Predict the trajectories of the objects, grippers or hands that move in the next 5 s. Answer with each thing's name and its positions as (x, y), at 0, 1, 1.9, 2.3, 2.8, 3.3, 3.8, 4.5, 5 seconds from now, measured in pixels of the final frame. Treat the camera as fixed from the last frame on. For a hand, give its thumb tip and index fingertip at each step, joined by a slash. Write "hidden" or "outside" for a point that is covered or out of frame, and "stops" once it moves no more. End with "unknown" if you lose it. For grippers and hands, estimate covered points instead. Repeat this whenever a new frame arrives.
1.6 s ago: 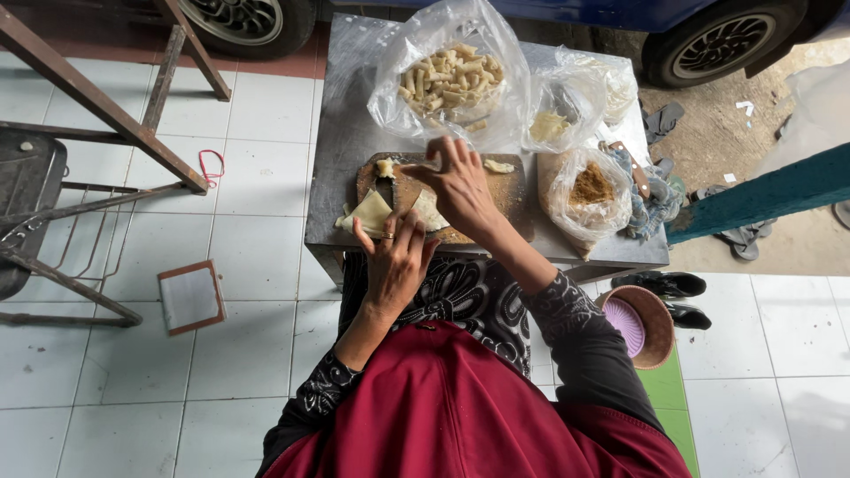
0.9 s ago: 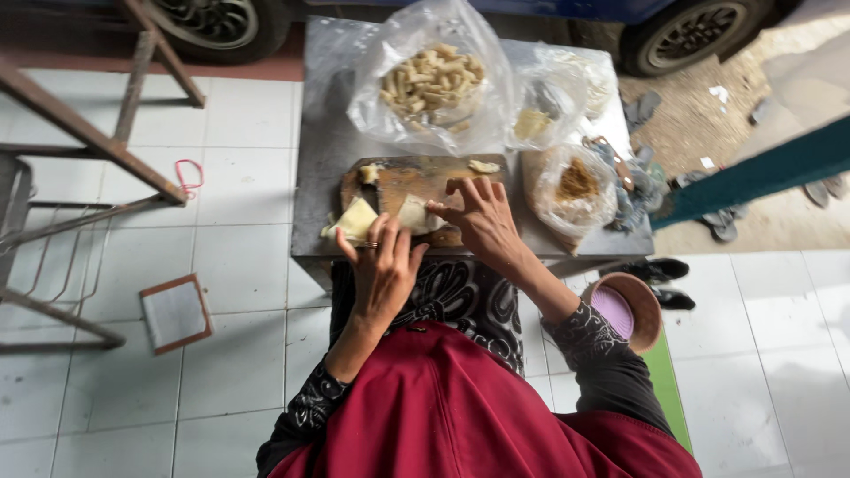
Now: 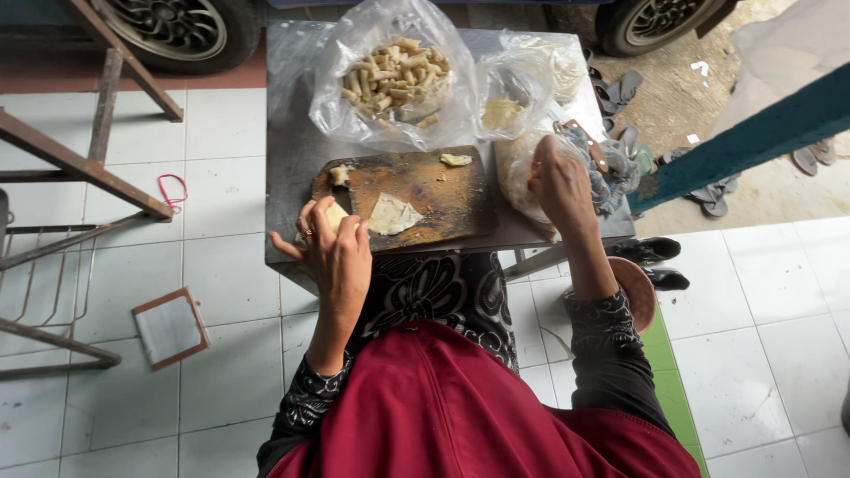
left hand: (365, 224)/(358, 226) (376, 218)/(373, 226) (395, 216)/(393, 203) (394, 220)/(393, 212) (395, 220)/(392, 222) (396, 220)/(390, 217) (394, 223)/(389, 232) (388, 213)/(385, 219) (391, 216)/(384, 219)
right hand: (533, 179)/(540, 157) (407, 210)/(411, 204) (420, 213)/(427, 186) (419, 212)/(428, 180) (412, 214)/(417, 199) (414, 213)/(425, 200) (412, 230)/(411, 209) (412, 222)/(406, 210) (403, 221)/(403, 208)

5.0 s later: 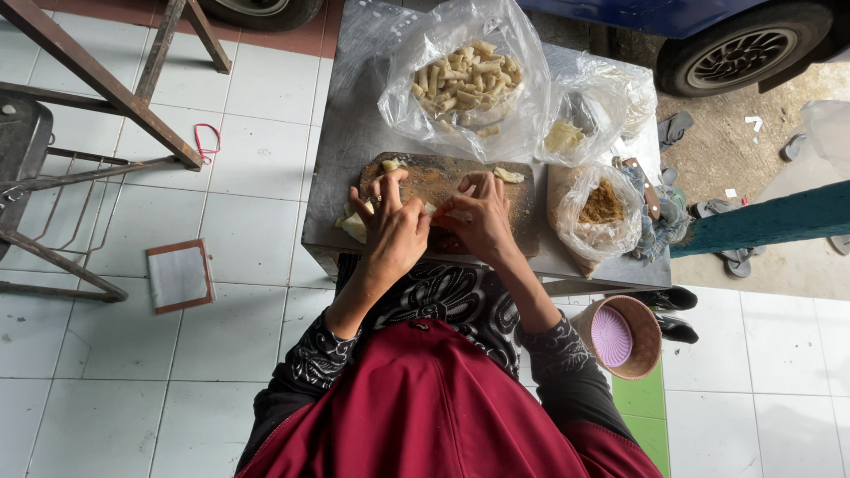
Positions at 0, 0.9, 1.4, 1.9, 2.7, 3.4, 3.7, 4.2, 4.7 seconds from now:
thin pale pastry wrapper: hidden hidden hidden hidden hidden (402, 193) (467, 176) (513, 197) (440, 202)
left hand: (425, 216)/(418, 218) (414, 197)/(406, 179) (390, 198)/(386, 188) (426, 210)/(423, 203) (361, 198)/(354, 187) (367, 217)/(363, 210) (376, 212)/(368, 201) (384, 209)/(375, 198) (425, 230)/(425, 212)
right hand: (436, 225)/(440, 211) (439, 211)/(440, 202) (430, 216)/(438, 200) (438, 214)/(437, 202) (474, 114)/(499, 60) (428, 181)/(424, 185) (476, 182)/(474, 179) (529, 185)/(528, 184) (450, 228)/(452, 212)

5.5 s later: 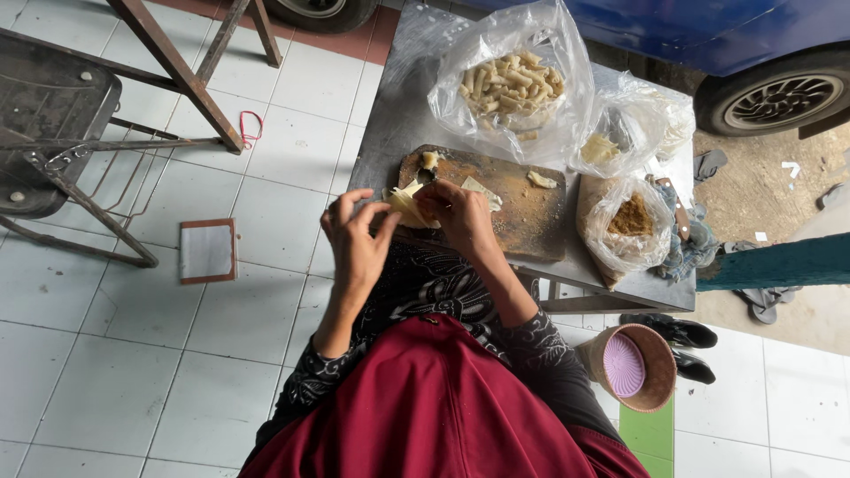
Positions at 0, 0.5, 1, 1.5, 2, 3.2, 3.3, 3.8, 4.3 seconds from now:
thin pale pastry wrapper: (413, 195) (444, 183) (473, 198) (487, 187) (476, 194) (488, 199) stops
left hand: (397, 215)/(385, 208) (410, 207)/(389, 197) (460, 207)/(465, 178) (476, 183)/(478, 174) (457, 218)/(461, 217) (503, 272)/(479, 223) (504, 275)/(473, 220) (509, 279)/(484, 214) (426, 228)/(408, 199)
right hand: (424, 200)/(421, 191) (456, 182)/(457, 175) (480, 216)/(484, 197) (497, 192)/(501, 168) (488, 219)/(479, 214) (402, 213)/(407, 202) (405, 219)/(409, 205) (412, 199)/(415, 192) (415, 196)/(417, 193)

